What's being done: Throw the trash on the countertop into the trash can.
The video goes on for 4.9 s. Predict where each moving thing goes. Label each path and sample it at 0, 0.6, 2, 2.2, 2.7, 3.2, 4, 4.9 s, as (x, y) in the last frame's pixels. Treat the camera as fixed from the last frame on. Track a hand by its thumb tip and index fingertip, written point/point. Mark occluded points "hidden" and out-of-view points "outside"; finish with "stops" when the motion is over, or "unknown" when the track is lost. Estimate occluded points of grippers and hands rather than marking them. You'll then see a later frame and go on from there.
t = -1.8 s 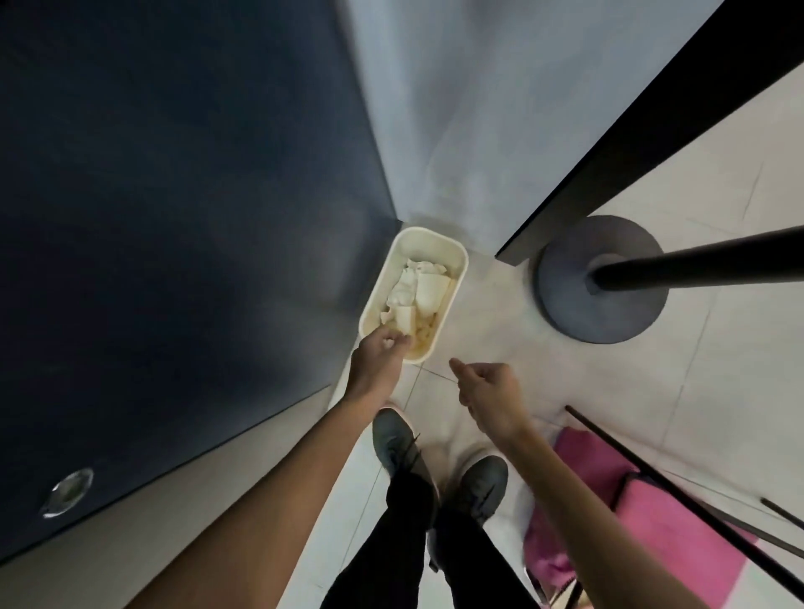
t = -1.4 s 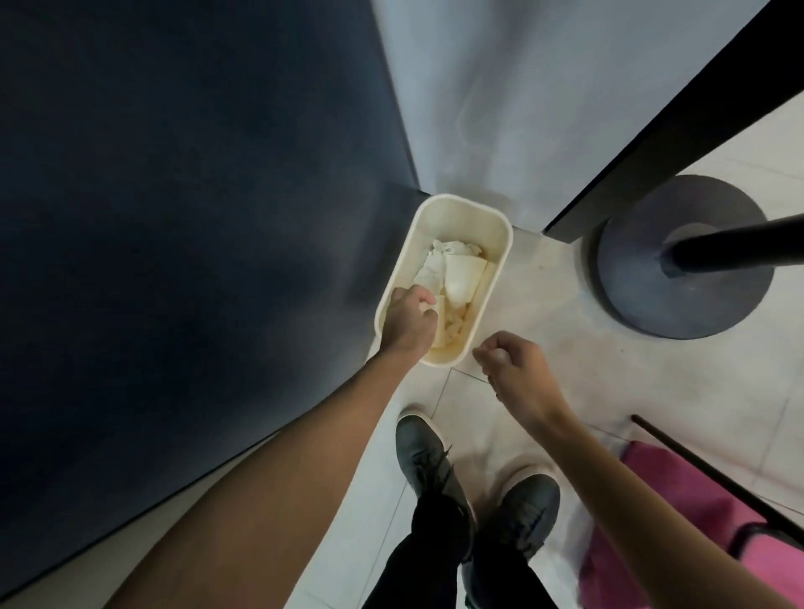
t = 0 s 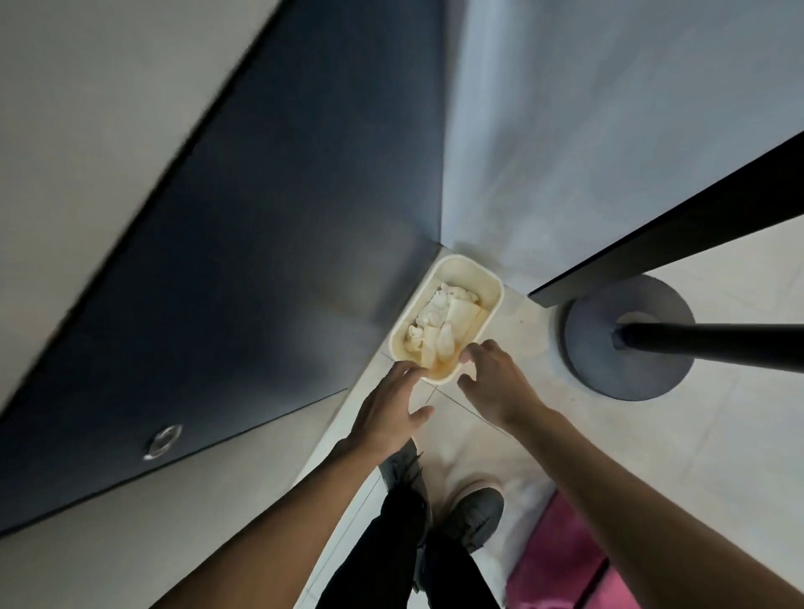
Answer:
left hand: (431, 407)/(427, 374) outside unknown
right hand: (461, 376)/(461, 358) outside unknown

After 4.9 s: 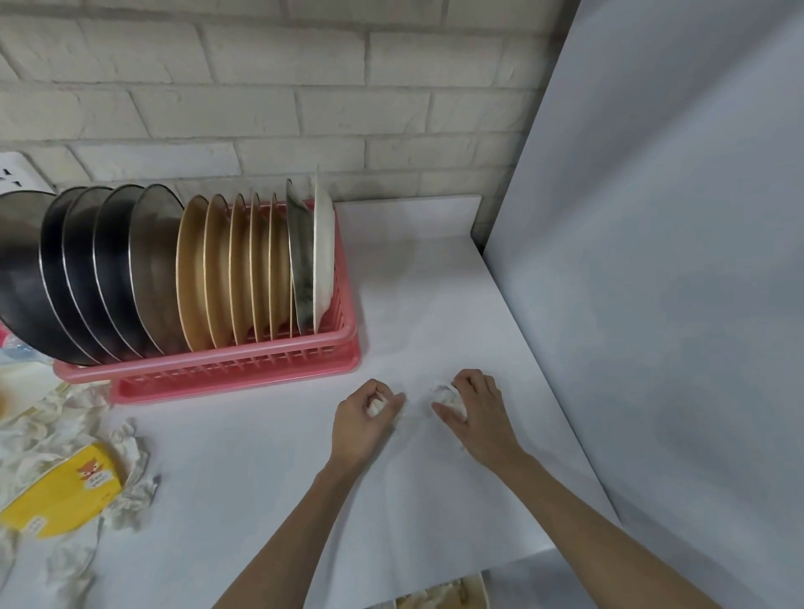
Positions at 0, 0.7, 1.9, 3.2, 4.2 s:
twisted white tissue strip: (377, 404) (381, 401) (430, 589) outside (426, 603)
large crumpled white tissue: (447, 399) (488, 396) outside outside outside
left hand: (402, 398)/(396, 407) (376, 411)/(400, 392) (443, 543)/(445, 578) outside outside/(430, 605)
right hand: (440, 407)/(452, 397) (490, 396)/(479, 385) (521, 559)/outside outside outside

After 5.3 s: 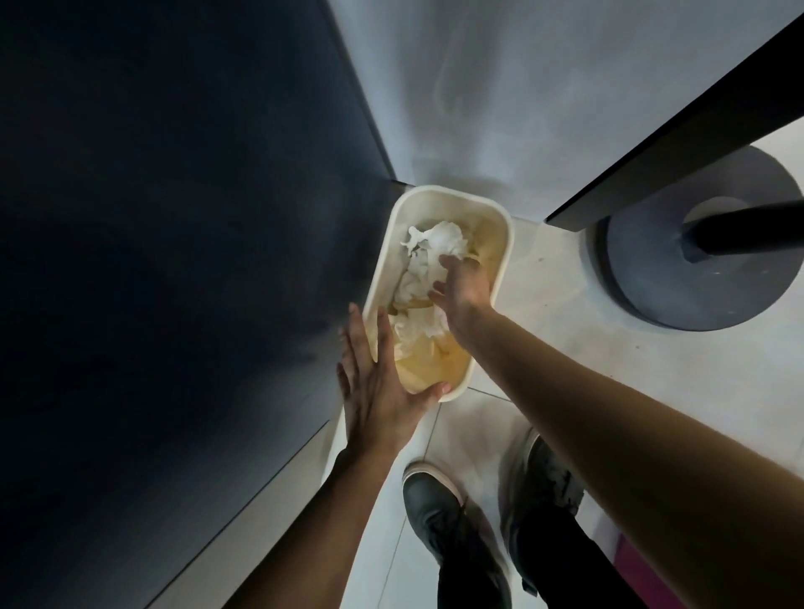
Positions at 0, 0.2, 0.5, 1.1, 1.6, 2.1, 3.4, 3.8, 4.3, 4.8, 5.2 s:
left hand: (452, 381)/(379, 306) (443, 383)/(382, 313) (414, 410)/(424, 391) unknown
right hand: (441, 263)/(444, 261) (447, 286)/(446, 270) (484, 330)/(453, 340) unknown

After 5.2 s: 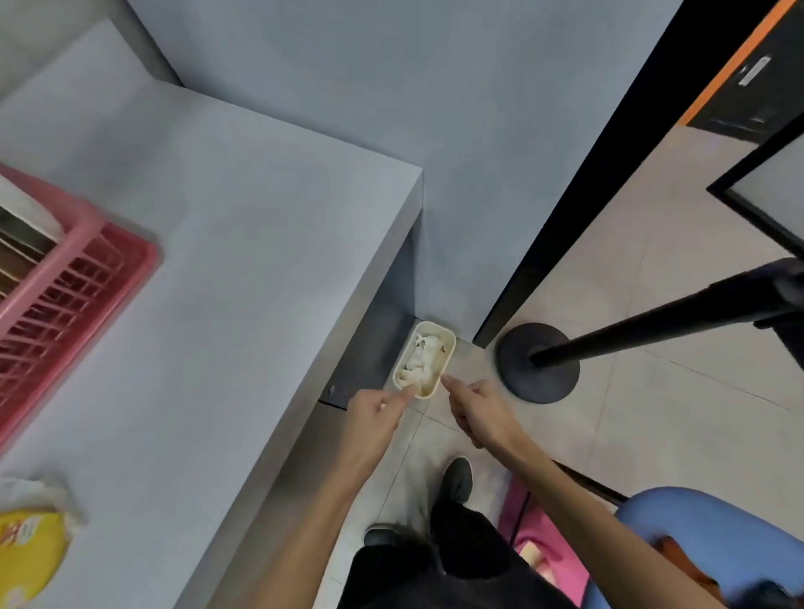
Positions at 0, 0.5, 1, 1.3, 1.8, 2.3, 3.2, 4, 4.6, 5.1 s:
left hand: (413, 385)/(391, 426) (424, 350)/(420, 373) (429, 359)/(430, 357) (434, 364)/(433, 353) (410, 362)/(416, 361) (416, 359)/(422, 358) (343, 463)/(354, 458) outside outside outside
right hand: (443, 375)/(469, 416) (455, 354)/(465, 374) (456, 367)/(457, 375) (451, 359)/(450, 367) (418, 350)/(431, 339) (437, 349)/(437, 347) (371, 441)/(366, 449) outside outside outside

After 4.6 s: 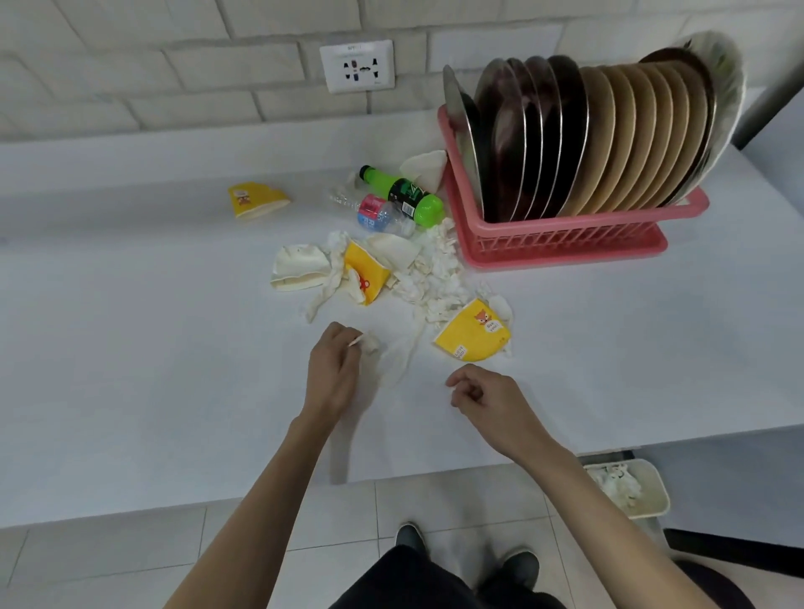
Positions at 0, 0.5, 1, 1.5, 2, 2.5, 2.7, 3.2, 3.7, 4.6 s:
long crumpled white tissue: (366, 349) (297, 355) (307, 349) (313, 366) (320, 383) (368, 356) (420, 361) (649, 432) (802, 488) outside
white tissue with a twisted tail: (329, 276) (329, 276) (326, 293) (327, 271) (417, 347) (484, 366) (523, 370) (709, 431) outside outside
left hand: (352, 347)/(364, 349) (291, 336)/(291, 350) (320, 338)/(313, 362) (307, 335)/(297, 365) (314, 329)/(331, 349) (356, 333)/(375, 359) (418, 336)/(424, 363) (679, 429)/(691, 434) outside outside
right hand: (460, 396)/(449, 391) (400, 357)/(388, 357) (339, 277)/(331, 274) (344, 260)/(347, 262) (434, 337)/(424, 338) (478, 348)/(479, 365) (521, 362)/(504, 368) (705, 458)/(681, 423) outside outside

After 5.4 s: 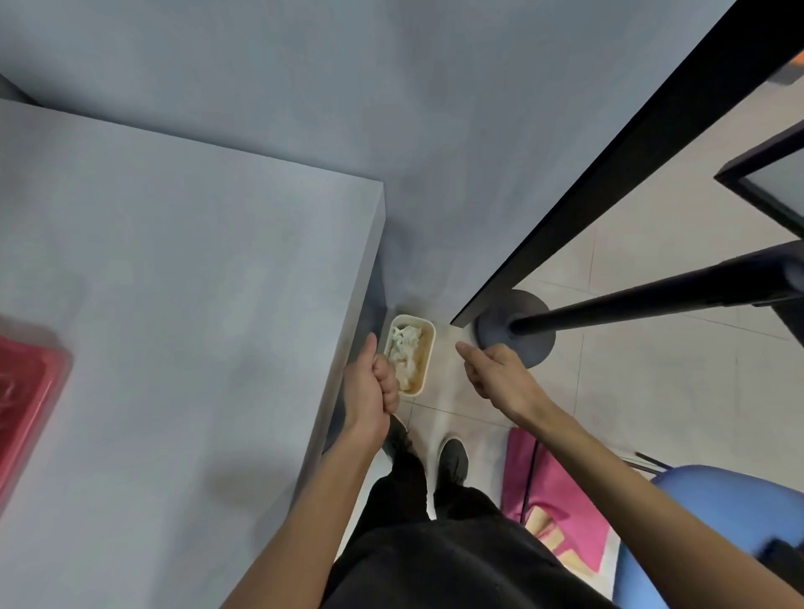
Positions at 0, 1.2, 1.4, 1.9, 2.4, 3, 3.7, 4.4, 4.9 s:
white tissue with a twisted tail: hidden (451, 383) (439, 379) (424, 355) hidden hidden hidden hidden hidden
left hand: (374, 337)/(370, 381) (409, 389)/(409, 375) (402, 376)/(404, 362) (409, 370)/(404, 353) (411, 385)/(413, 377) (426, 441)/(435, 436) outside outside outside
right hand: (457, 342)/(492, 382) (447, 387)/(444, 391) (439, 386)/(439, 384) (421, 362)/(423, 359) (433, 366)/(435, 357) (468, 434)/(461, 438) outside outside outside

